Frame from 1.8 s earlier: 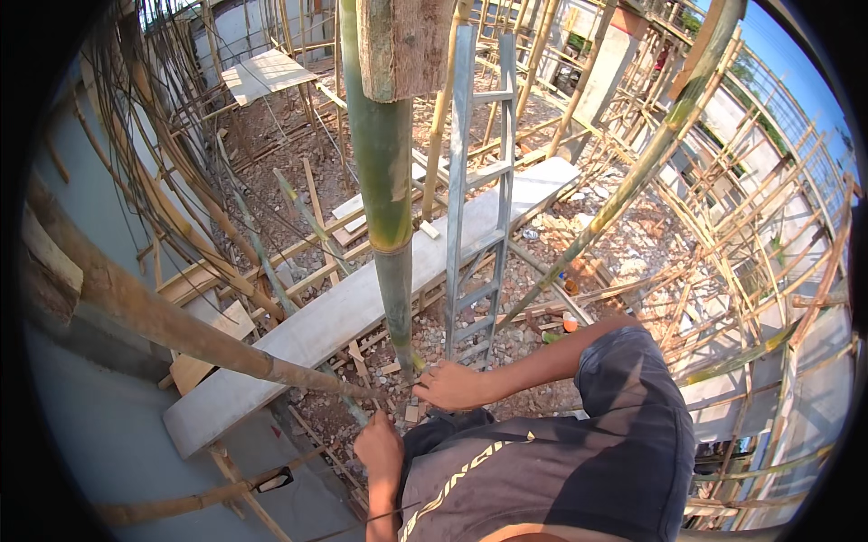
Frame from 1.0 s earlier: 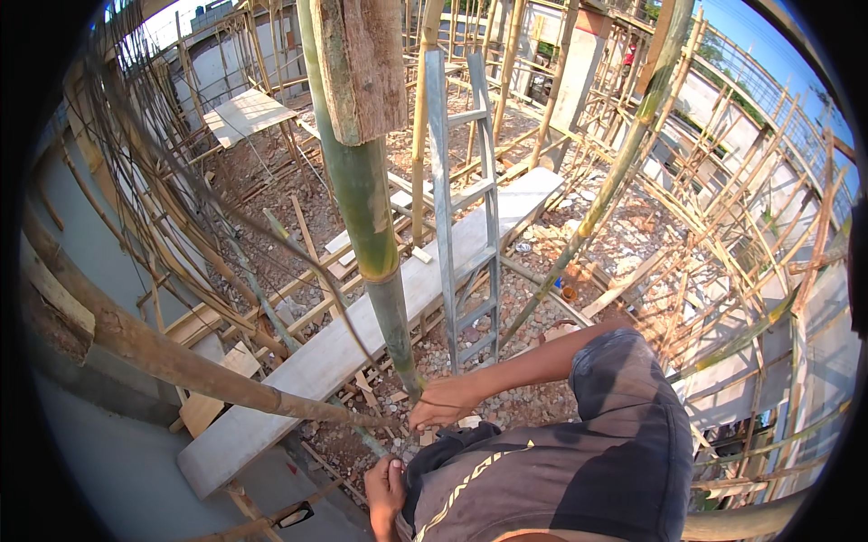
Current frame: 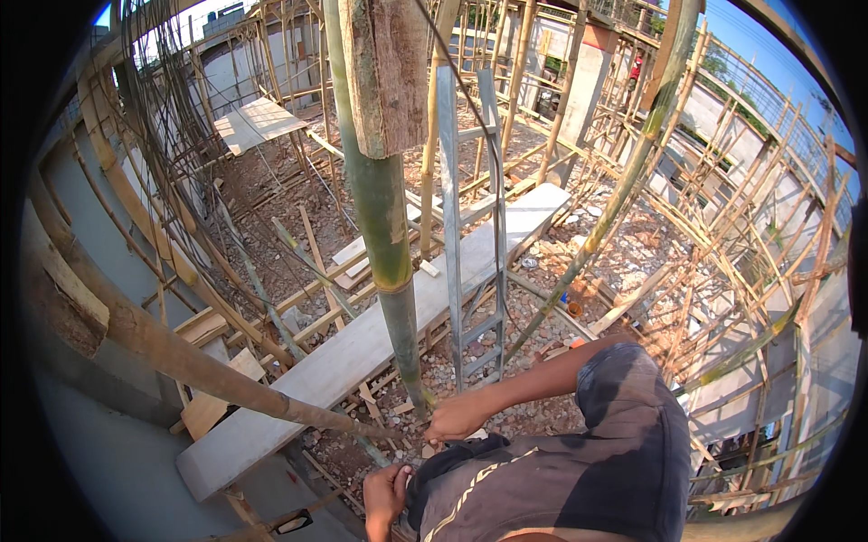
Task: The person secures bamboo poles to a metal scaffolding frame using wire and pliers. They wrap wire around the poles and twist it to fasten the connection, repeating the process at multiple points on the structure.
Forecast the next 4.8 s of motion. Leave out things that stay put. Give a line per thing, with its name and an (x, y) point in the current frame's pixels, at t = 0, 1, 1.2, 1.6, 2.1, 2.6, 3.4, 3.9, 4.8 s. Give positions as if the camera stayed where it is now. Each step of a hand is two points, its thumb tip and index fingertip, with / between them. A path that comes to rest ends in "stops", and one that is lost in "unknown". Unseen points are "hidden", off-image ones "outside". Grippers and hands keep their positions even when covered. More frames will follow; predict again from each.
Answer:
length of dark tie wire: (496, 325) (501, 283) (504, 283) (542, 286) (399, 378) (409, 456) (377, 471) (420, 445) (415, 439)
left hand: (408, 469)/(410, 471) (408, 479)/(412, 483) (416, 479)/(422, 488) (424, 476)/(428, 485) (405, 471)/(412, 484) (404, 475)/(409, 490) (397, 452)/(403, 466) (425, 470)/(421, 467) (417, 444)/(413, 449)
right hand: (440, 445)/(442, 441) (437, 466)/(444, 463) (426, 449)/(435, 452) (436, 459)/(447, 457) (432, 459)/(441, 460) (437, 466)/(448, 469) (418, 450)/(420, 443) (441, 453)/(445, 457) (428, 442)/(424, 434)

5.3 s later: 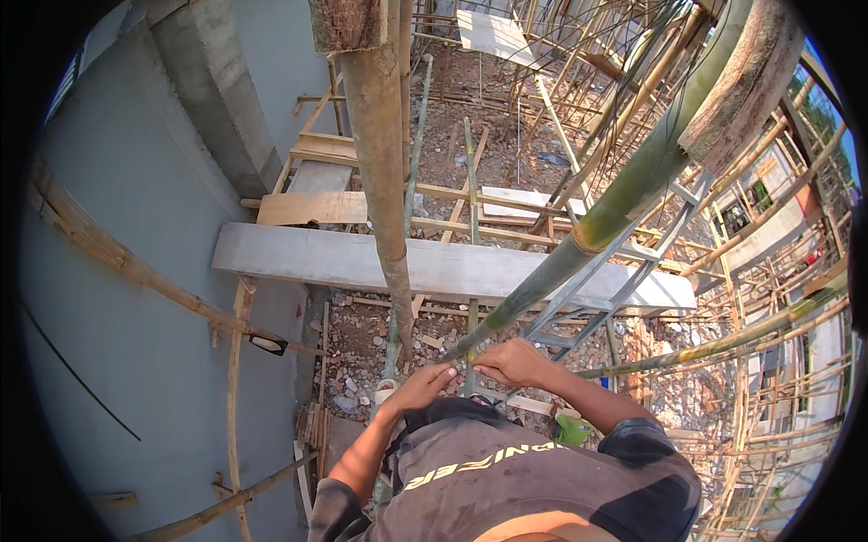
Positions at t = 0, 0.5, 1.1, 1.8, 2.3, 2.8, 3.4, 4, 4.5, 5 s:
length of dark tie wire: (462, 366) (469, 384) (467, 386) (459, 382) (457, 375) (452, 365) (468, 368) (451, 379) (475, 342) (481, 350)
left hand: (456, 370)/(450, 385) (458, 389)/(453, 390) (443, 391)/(444, 396) (445, 392)/(449, 379) (438, 385)/(437, 386) (405, 372)/(400, 370) (423, 388)/(418, 387) (409, 370)/(402, 374) (389, 372)/(382, 373) (398, 385)/(389, 384)
right hand: (477, 371)/(478, 366) (481, 387)/(492, 383) (492, 379)/(496, 382) (473, 385)/(478, 383) (480, 376)/(481, 372) (504, 350)/(504, 351) (511, 357)/(512, 358) (498, 392)/(492, 391) (546, 327)/(541, 331) (549, 331)/(545, 332)

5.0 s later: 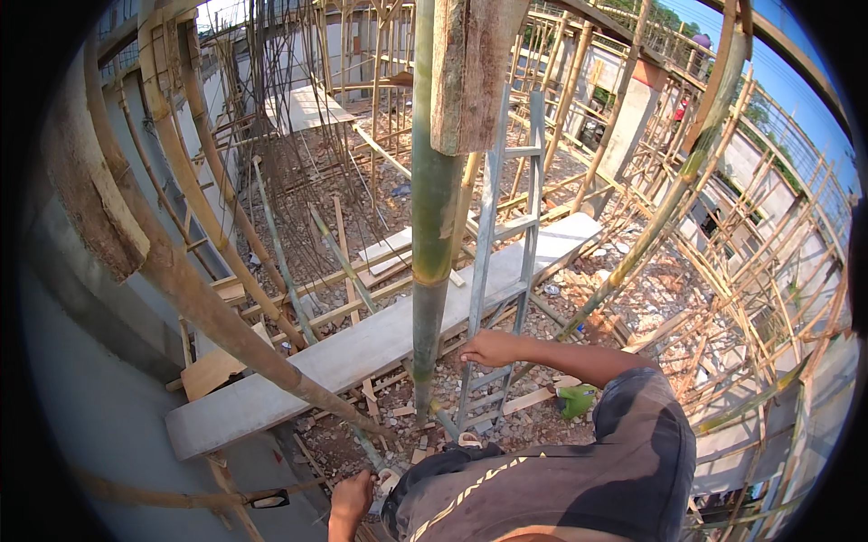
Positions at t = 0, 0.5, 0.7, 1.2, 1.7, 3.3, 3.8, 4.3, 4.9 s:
length of dark tie wire: (418, 411) (397, 439) (412, 436) (410, 438) (408, 424) (593, 37) outside (529, 30) (472, 16)
left hand: (375, 480)/(367, 483) (377, 447)/(378, 457) (406, 458)/(400, 467) (391, 452)/(389, 464) (376, 435)/(375, 446) (434, 490)/(438, 471) unknown
right hand: (464, 358)/(462, 360) (420, 435)/(427, 431) (425, 418)/(438, 418) (429, 425)/(441, 429) (440, 415)/(448, 415) (598, 40)/(595, 35) outside outside (450, 9)/(438, 6)

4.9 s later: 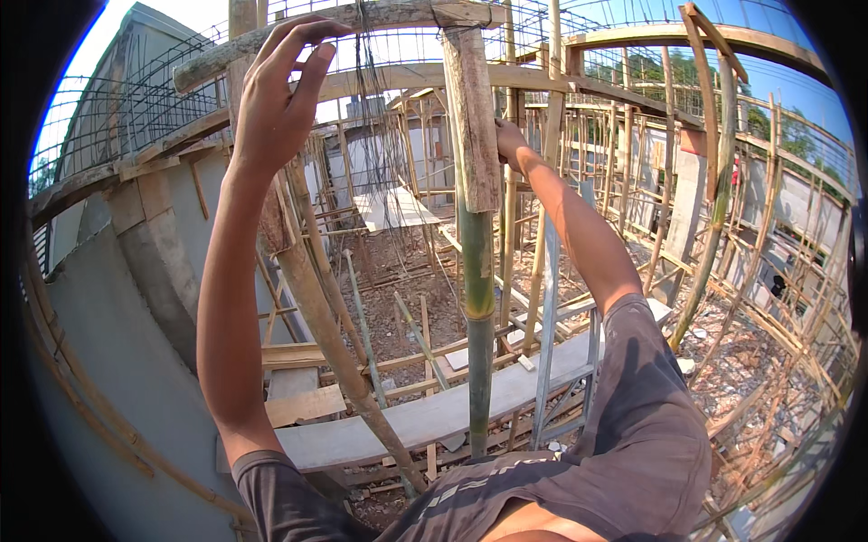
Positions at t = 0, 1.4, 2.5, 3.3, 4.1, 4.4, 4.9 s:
length of dark tie wire: (499, 125) (500, 133) (504, 130) (498, 118) (526, 87) (545, 85) (565, 78)
left hand: (325, 47)/(338, 33) (285, 94)/(306, 78) (307, 77)/(285, 80) (318, 141)/(317, 128) (400, 119)/(385, 115) (419, 124)/(405, 119) (410, 116)/(399, 110)
right hand: (483, 122)/(477, 120) (493, 131)/(491, 130) (491, 130)/(485, 130) (505, 117)/(497, 118) (542, 87)/(541, 86) (555, 84)/(549, 79) (581, 75)/(573, 68)

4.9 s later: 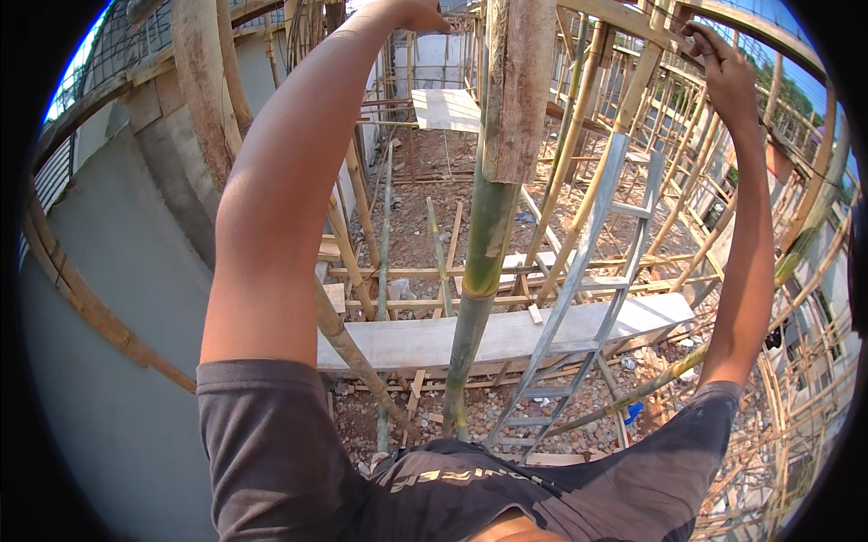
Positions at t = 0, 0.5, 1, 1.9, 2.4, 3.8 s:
length of dark tie wire: (678, 30) outside outside outside outside hidden
left hand: (454, 21)/(443, 11) outside/(436, 14) outside (623, 1)/(644, 6) (683, 23)/(679, 23) outside
right hand: (701, 36)/(692, 22) (678, 11)/(673, 8) (660, 5)/(665, 4) outside outside outside

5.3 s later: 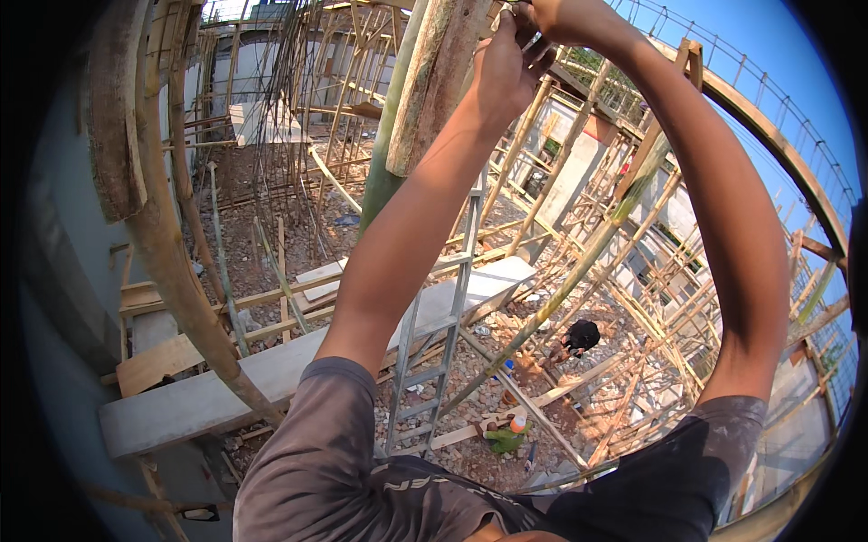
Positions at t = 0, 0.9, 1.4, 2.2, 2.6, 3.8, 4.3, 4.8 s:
green-handled pliers: hidden hidden hidden hidden hidden (390, 457) (439, 454) (469, 395)
left hand: (493, 5)/(528, 8) (449, 135)/(382, 74) (455, 137)/(388, 77) (459, 134)/(388, 80) (448, 130)/(382, 76) (435, 123)/(366, 85) (436, 122)/(363, 73) (424, 345)/(412, 335)
right hand: (522, 13)/(526, 17) (537, 12)/(542, 18) (545, 33)/(556, 48) (661, 480)/(669, 475) (414, 485)/(415, 483) (397, 473)/(387, 463) (460, 459)/(458, 449) (475, 427)/(480, 409)

